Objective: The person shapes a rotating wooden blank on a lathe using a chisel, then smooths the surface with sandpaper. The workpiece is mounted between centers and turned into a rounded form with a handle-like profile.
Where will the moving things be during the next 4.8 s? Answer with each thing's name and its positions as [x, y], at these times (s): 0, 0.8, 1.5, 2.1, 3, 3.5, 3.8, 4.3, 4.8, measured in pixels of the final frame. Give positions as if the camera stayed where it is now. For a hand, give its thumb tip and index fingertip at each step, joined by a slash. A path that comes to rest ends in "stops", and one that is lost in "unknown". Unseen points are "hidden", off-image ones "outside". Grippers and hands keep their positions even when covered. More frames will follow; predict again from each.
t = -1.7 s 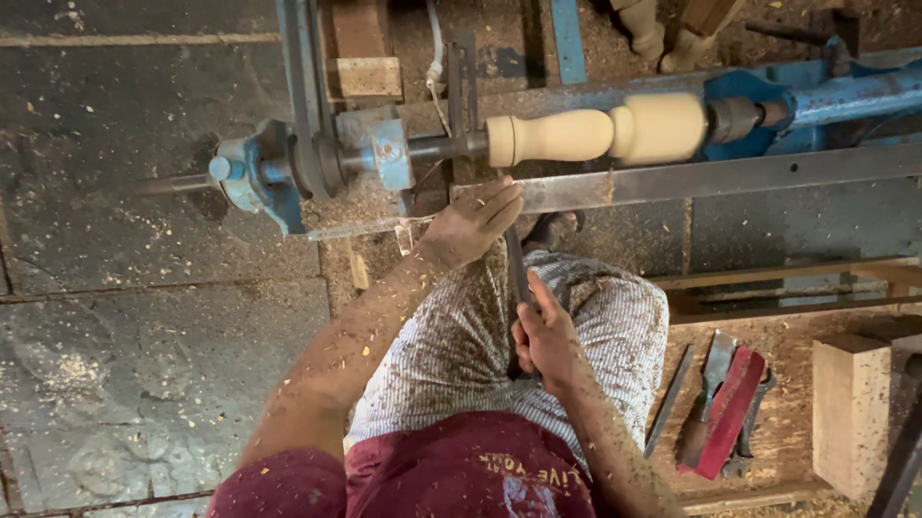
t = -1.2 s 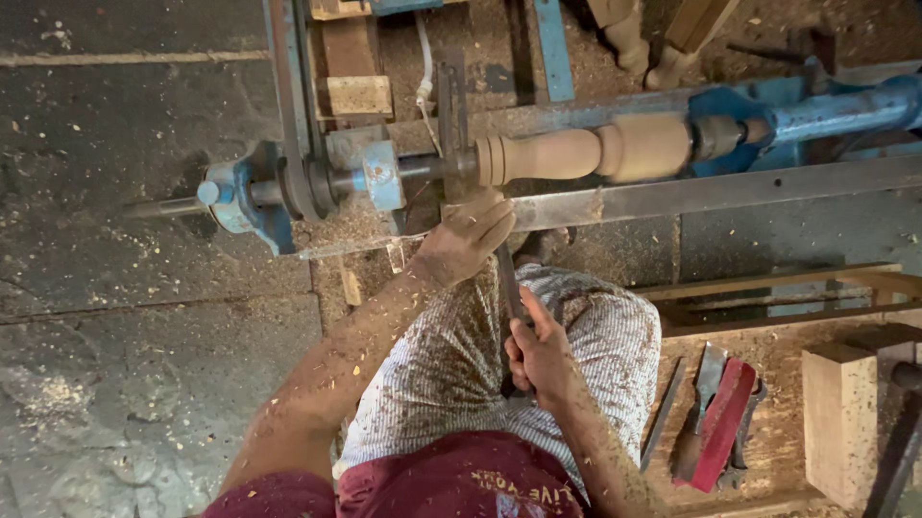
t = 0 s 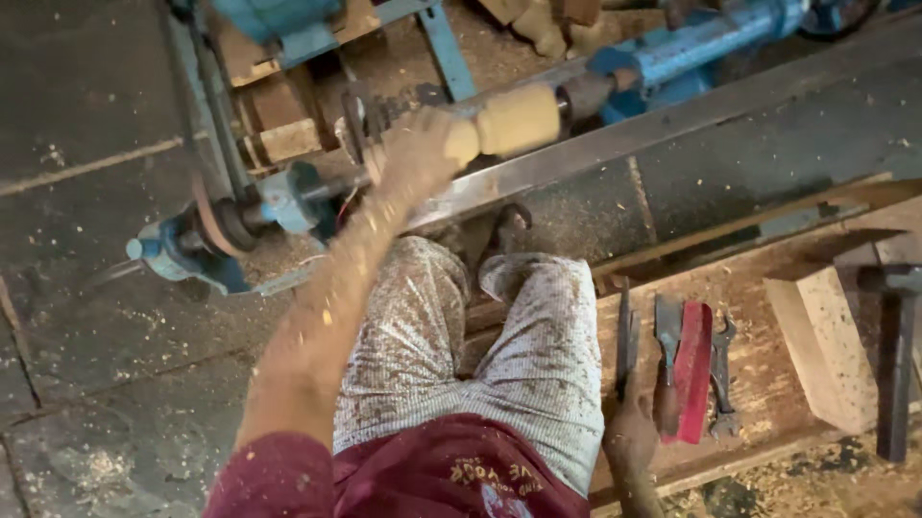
long thin metal turning chisel: [624, 350] [595, 320] stops
red sandpaper strip: [693, 371] [693, 371] [535, 291] [477, 258] [462, 305] [457, 289] [483, 286] [349, 175] [439, 240]
left hand: [455, 163]/[449, 120] [409, 232]/[411, 211] [428, 300]/[426, 267] [448, 262]/[452, 239] [440, 241]/[480, 245] [445, 221]/[454, 215] [448, 254]/[457, 244] [418, 311]/[434, 276] [435, 236]/[441, 244]
right hand: [611, 396]/[635, 369] [677, 405]/[685, 401] [548, 307]/[536, 300] [459, 280]/[443, 288] [469, 286]/[463, 285] [468, 278]/[468, 264] [485, 268]/[492, 255] [464, 282]/[458, 271] [442, 254]/[438, 254]

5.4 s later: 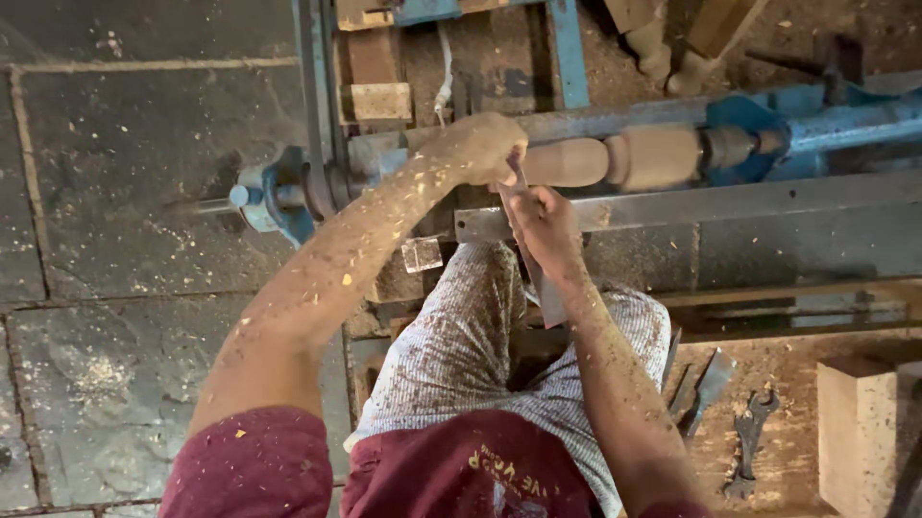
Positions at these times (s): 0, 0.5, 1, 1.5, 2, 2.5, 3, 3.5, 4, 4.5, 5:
red sandpaper strip: [534, 252] [530, 259] [526, 263] [519, 258] [517, 262] [517, 264] [519, 268] [515, 262] stops
left hand: [509, 180]/[513, 160] [513, 176]/[516, 151] [506, 182]/[511, 158] [511, 198]/[529, 128] [505, 182]/[503, 155] [504, 181]/[505, 152] [497, 185]/[499, 148] [507, 168]/[513, 137] [506, 171]/[514, 132] [509, 167]/[516, 121] [501, 182]/[504, 132]
right hand: [514, 196]/[518, 213] [506, 186]/[516, 206] [504, 188]/[521, 209] [504, 194]/[510, 207] [496, 188]/[511, 201] [498, 184]/[508, 200] [498, 186]/[509, 195] [503, 184]/[513, 199] [502, 186]/[512, 201] [503, 183]/[510, 198] [501, 186]/[511, 192]

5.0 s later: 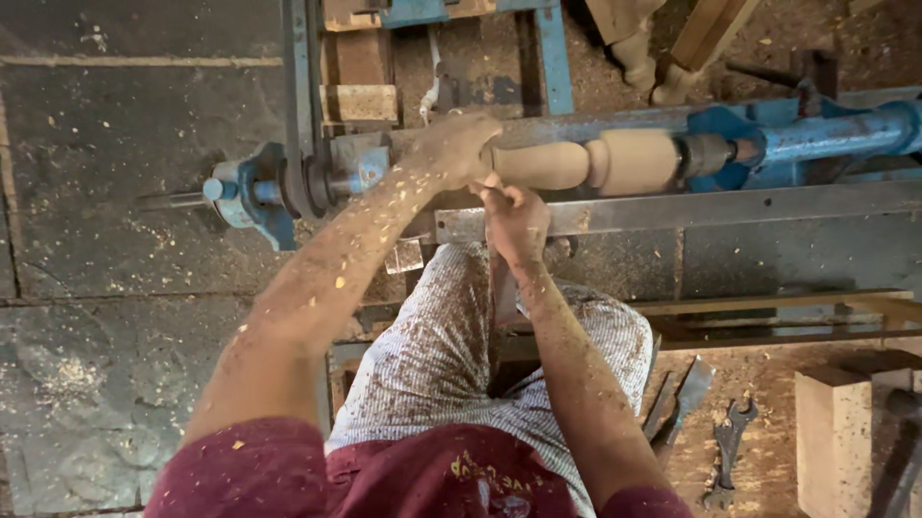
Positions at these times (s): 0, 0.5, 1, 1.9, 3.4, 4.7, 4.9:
red sandpaper strip: [498, 263] [495, 261] [500, 270] [520, 287] [502, 260] [499, 259] [491, 273]
left hand: [489, 184]/[494, 135] [496, 179]/[506, 126] [488, 180]/[492, 134] [517, 169]/[502, 149] [495, 172]/[508, 168] [510, 172]/[509, 152] [481, 170]/[482, 153]
right hand: [488, 189]/[499, 195] [492, 189]/[502, 204] [485, 191]/[495, 191] [501, 205]/[520, 192] [502, 196]/[500, 197] [499, 184]/[503, 198] [477, 189]/[489, 191]

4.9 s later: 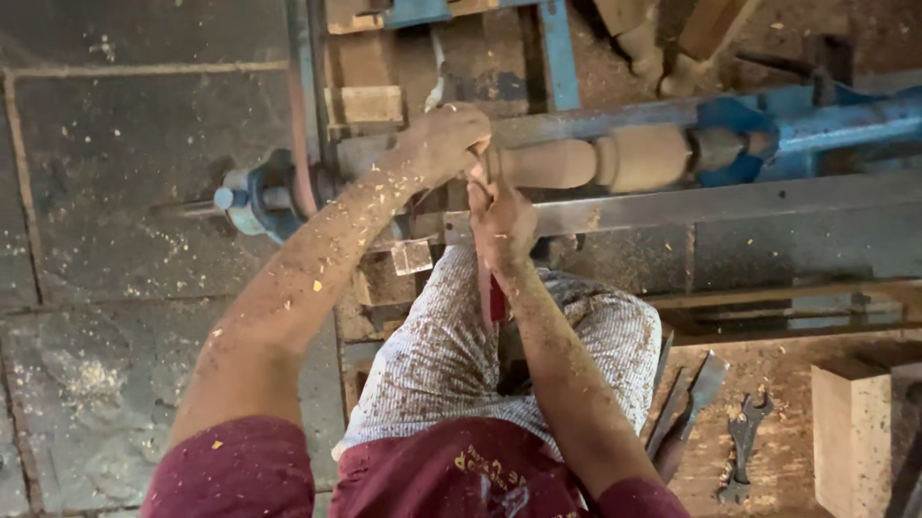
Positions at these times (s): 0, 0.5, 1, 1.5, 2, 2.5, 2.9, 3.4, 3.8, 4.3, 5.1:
red sandpaper strip: [488, 266] [489, 257] [502, 247] [495, 258] [497, 260] [500, 261] [498, 260] [507, 254] [493, 252] [570, 269] [511, 270]
left hand: [475, 163]/[475, 145] [491, 168]/[486, 150] [511, 157]/[512, 138] [509, 169]/[508, 150] [511, 173]/[509, 153] [506, 173]/[507, 153] [521, 167]/[523, 146] [519, 164]/[521, 142] [530, 163]/[537, 146] [586, 118]/[580, 87] [549, 143]/[510, 159]
right hand: [472, 183]/[484, 184] [488, 179]/[502, 193] [509, 176]/[512, 196] [506, 177]/[515, 189] [506, 179]/[517, 195] [502, 183]/[512, 190] [511, 177]/[521, 189] [510, 178]/[526, 196] [521, 177]/[531, 198] [577, 250]/[574, 236] [526, 211]/[519, 201]

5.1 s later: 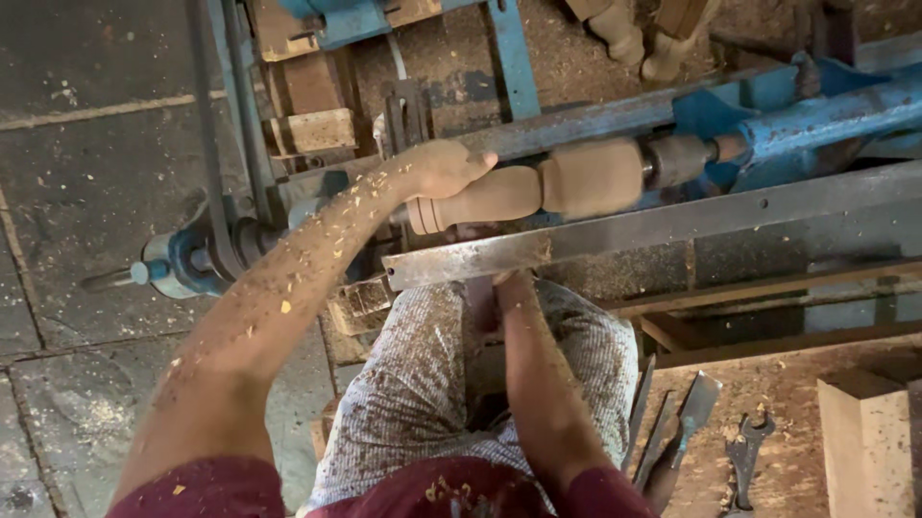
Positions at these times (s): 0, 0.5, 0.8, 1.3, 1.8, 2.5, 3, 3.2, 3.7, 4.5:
red sandpaper strip: [481, 288] [487, 285] [492, 285] [495, 282] [500, 284] [513, 278] stops
left hand: [493, 159]/[461, 177] [480, 163]/[497, 162] [500, 166]/[521, 167] [503, 164]/[522, 166] [496, 162]/[517, 161] [517, 159]/[527, 156] [518, 169]/[534, 162] [515, 163]/[532, 161] [511, 167]/[529, 166] [509, 159]/[529, 154]
right hand: [500, 219]/[492, 209] [511, 216]/[503, 204] [510, 211]/[502, 200] [511, 210]/[500, 199] [511, 212]/[499, 200] [538, 208]/[525, 194] stops

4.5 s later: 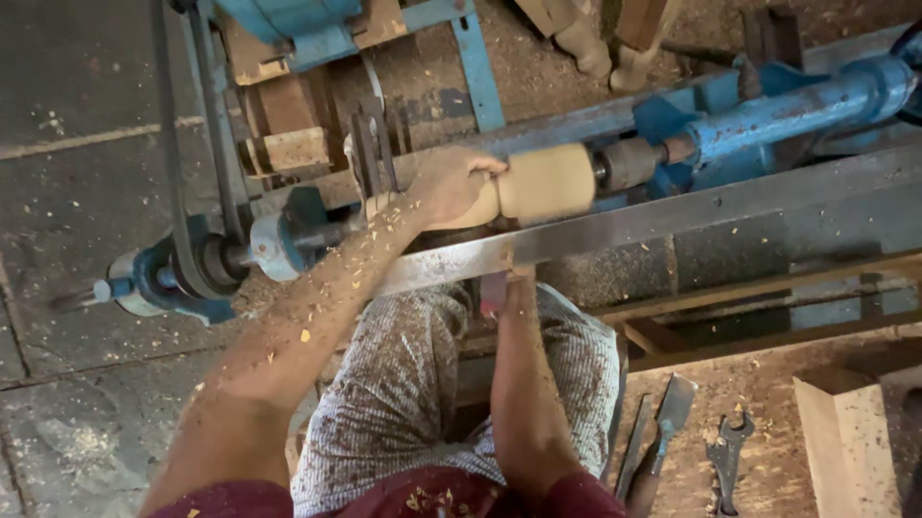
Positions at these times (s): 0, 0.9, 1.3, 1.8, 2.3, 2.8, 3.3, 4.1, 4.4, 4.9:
red sandpaper strip: [491, 288] [474, 292] [481, 291] [480, 291] [485, 290] [479, 299] [483, 274] [482, 277] [483, 274] [486, 230]
left hand: [482, 175]/[503, 168] [473, 174]/[495, 171] [470, 182]/[491, 173] [455, 184]/[475, 178] [424, 188]/[443, 180] [478, 299]/[494, 256] [503, 194]/[504, 169] [525, 197]/[523, 187] [521, 199]/[522, 187] [482, 221]/[461, 193]
right hand: [524, 218]/[506, 203] [491, 233]/[485, 221] [482, 236]/[498, 212] [490, 228]/[482, 214] [491, 230]/[486, 226] [487, 333]/[491, 321] [517, 212]/[520, 213] [531, 219]/[532, 232] [533, 220]/[531, 237] [493, 256]/[502, 236]

